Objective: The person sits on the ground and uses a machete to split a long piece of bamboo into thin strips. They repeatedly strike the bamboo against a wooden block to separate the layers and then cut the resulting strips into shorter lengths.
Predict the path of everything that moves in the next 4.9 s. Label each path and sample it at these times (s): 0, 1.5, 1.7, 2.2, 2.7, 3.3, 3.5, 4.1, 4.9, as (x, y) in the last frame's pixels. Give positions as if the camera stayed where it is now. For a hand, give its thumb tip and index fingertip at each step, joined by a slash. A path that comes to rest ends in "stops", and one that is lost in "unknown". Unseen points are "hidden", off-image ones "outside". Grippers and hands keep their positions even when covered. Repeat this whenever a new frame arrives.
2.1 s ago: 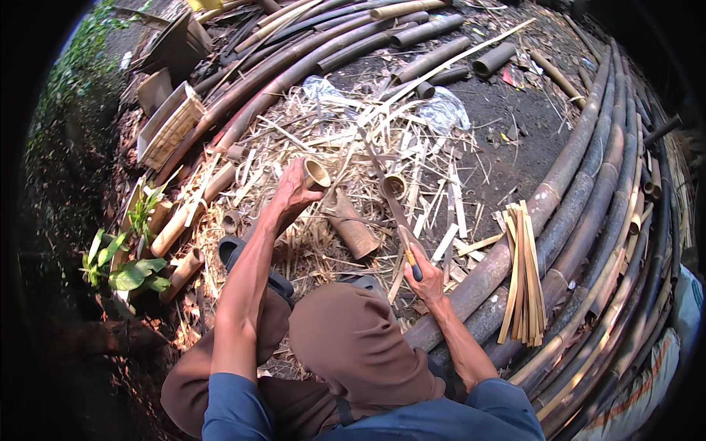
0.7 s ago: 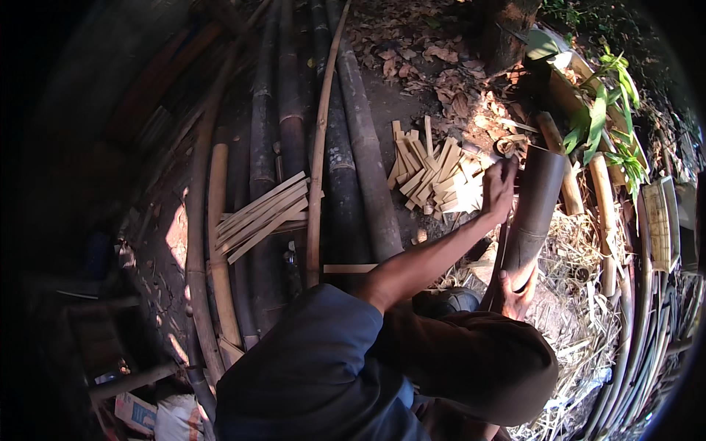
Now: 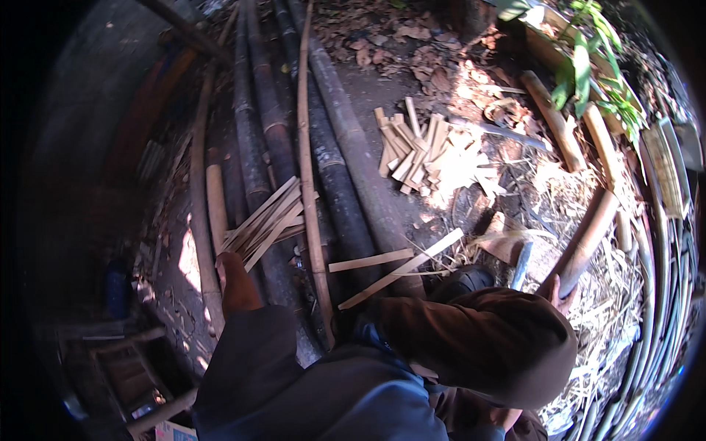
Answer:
thick bamboo tube: (580, 245) (564, 229) (566, 242) (568, 264) (558, 268) (569, 252) (568, 252) (566, 260) (583, 262)
machete with dark handle: hidden (558, 279) (553, 260) (568, 267) (555, 250) (557, 236) (559, 270) (554, 264) (559, 289)
left hand: (192, 241)/(201, 245) (559, 200)/(551, 147) (558, 223)/(554, 162) (549, 257)/(572, 207) (519, 270)/(561, 218) (550, 247)/(570, 195) (549, 248)/(565, 201) (541, 255)/(570, 218) (553, 246)/(593, 217)
right hand: (556, 277)/(576, 282) (519, 309)/(536, 309) (524, 293)/(533, 292) (547, 292)/(539, 298) (536, 302)/(527, 305) (530, 287)/(529, 291) (537, 285)/(527, 287) (533, 287)/(526, 288) (538, 306)/(526, 305)

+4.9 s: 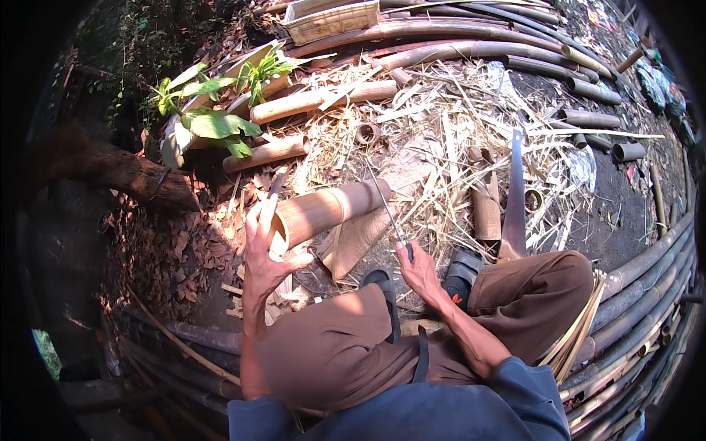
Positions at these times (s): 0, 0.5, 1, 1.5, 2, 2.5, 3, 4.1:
thick bamboo tube: (331, 209) (335, 218) (348, 224) (343, 212) (337, 216) (335, 206) (339, 206) (357, 221)
machete with dark handle: (388, 209) (329, 218) (360, 208) (407, 214) (375, 201) (383, 201) (336, 197) (358, 204)
left hand: (304, 249)/(277, 205) (325, 244)/(277, 211) (345, 257)/(317, 212) (332, 235)/(284, 195) (336, 247)/(288, 206) (338, 229)/(289, 202) (324, 225)/(287, 190) (346, 265)/(336, 221)
right hand: (395, 244)/(398, 250) (369, 251)/(378, 257) (383, 250)/(389, 253) (414, 247)/(418, 253) (383, 237)/(389, 246) (384, 236)/(388, 241) (367, 249)/(372, 250) (390, 247)/(396, 254)

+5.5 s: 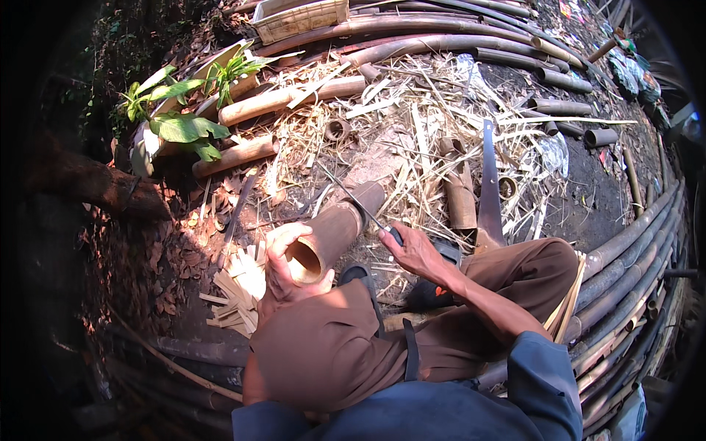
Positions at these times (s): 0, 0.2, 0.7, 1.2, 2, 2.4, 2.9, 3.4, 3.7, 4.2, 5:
thick bamboo tube: (335, 229) (340, 231) (329, 222) (321, 182) (328, 172) (330, 171) (322, 173) (302, 182) (323, 177) (329, 175) (330, 160)
machete with dark handle: (360, 205) (342, 214) (341, 217) (383, 207) (377, 155) (362, 162) (351, 144) (361, 183) (370, 167) (355, 140) (321, 126)
left hand: (328, 271)/(297, 232) (336, 276)/(307, 238) (323, 256)/(277, 214) (337, 204)/(272, 174) (335, 189)/(311, 149) (344, 183)/(313, 148) (338, 187)/(312, 147) (310, 192)/(293, 161) (341, 182)/(295, 150) (353, 181)/(312, 152) (351, 171)/(312, 147)
right hand: (376, 237)/(386, 243) (383, 236)/(393, 242) (370, 245)/(375, 249) (392, 243)/(398, 253) (399, 222)/(398, 208) (383, 218)/(381, 205) (382, 214)/(378, 197) (386, 233)/(386, 223) (388, 225)/(386, 215) (382, 217)/(379, 198) (351, 192)/(354, 181)

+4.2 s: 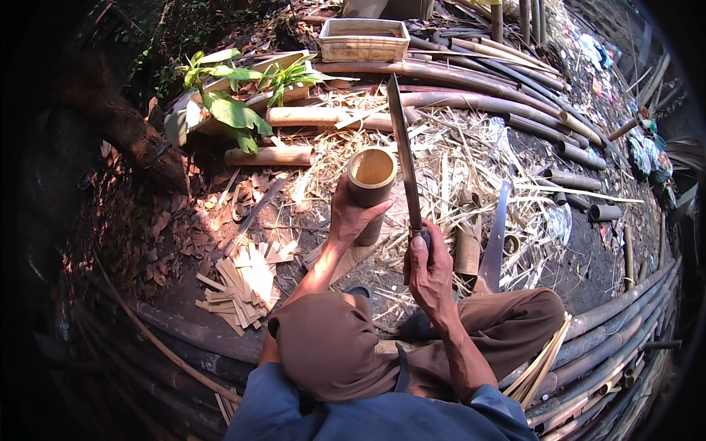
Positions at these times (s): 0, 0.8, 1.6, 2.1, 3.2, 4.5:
thick bamboo tube: (371, 195) (377, 183) (379, 194) (383, 197) (379, 198) (357, 194)
machete with dark handle: (408, 171) (385, 151) (388, 171) (389, 172) (375, 154) (313, 151)
left hand: (390, 206)/(361, 172) (393, 196)/(365, 166) (387, 219)/(370, 181) (389, 220)/(374, 183) (372, 178)/(364, 167) (294, 208)/(290, 202)
right hand: (415, 238)/(415, 223) (397, 211)/(398, 203) (400, 229)/(404, 224) (407, 232)/(410, 231) (388, 196)/(379, 201) (447, 295)/(444, 296)

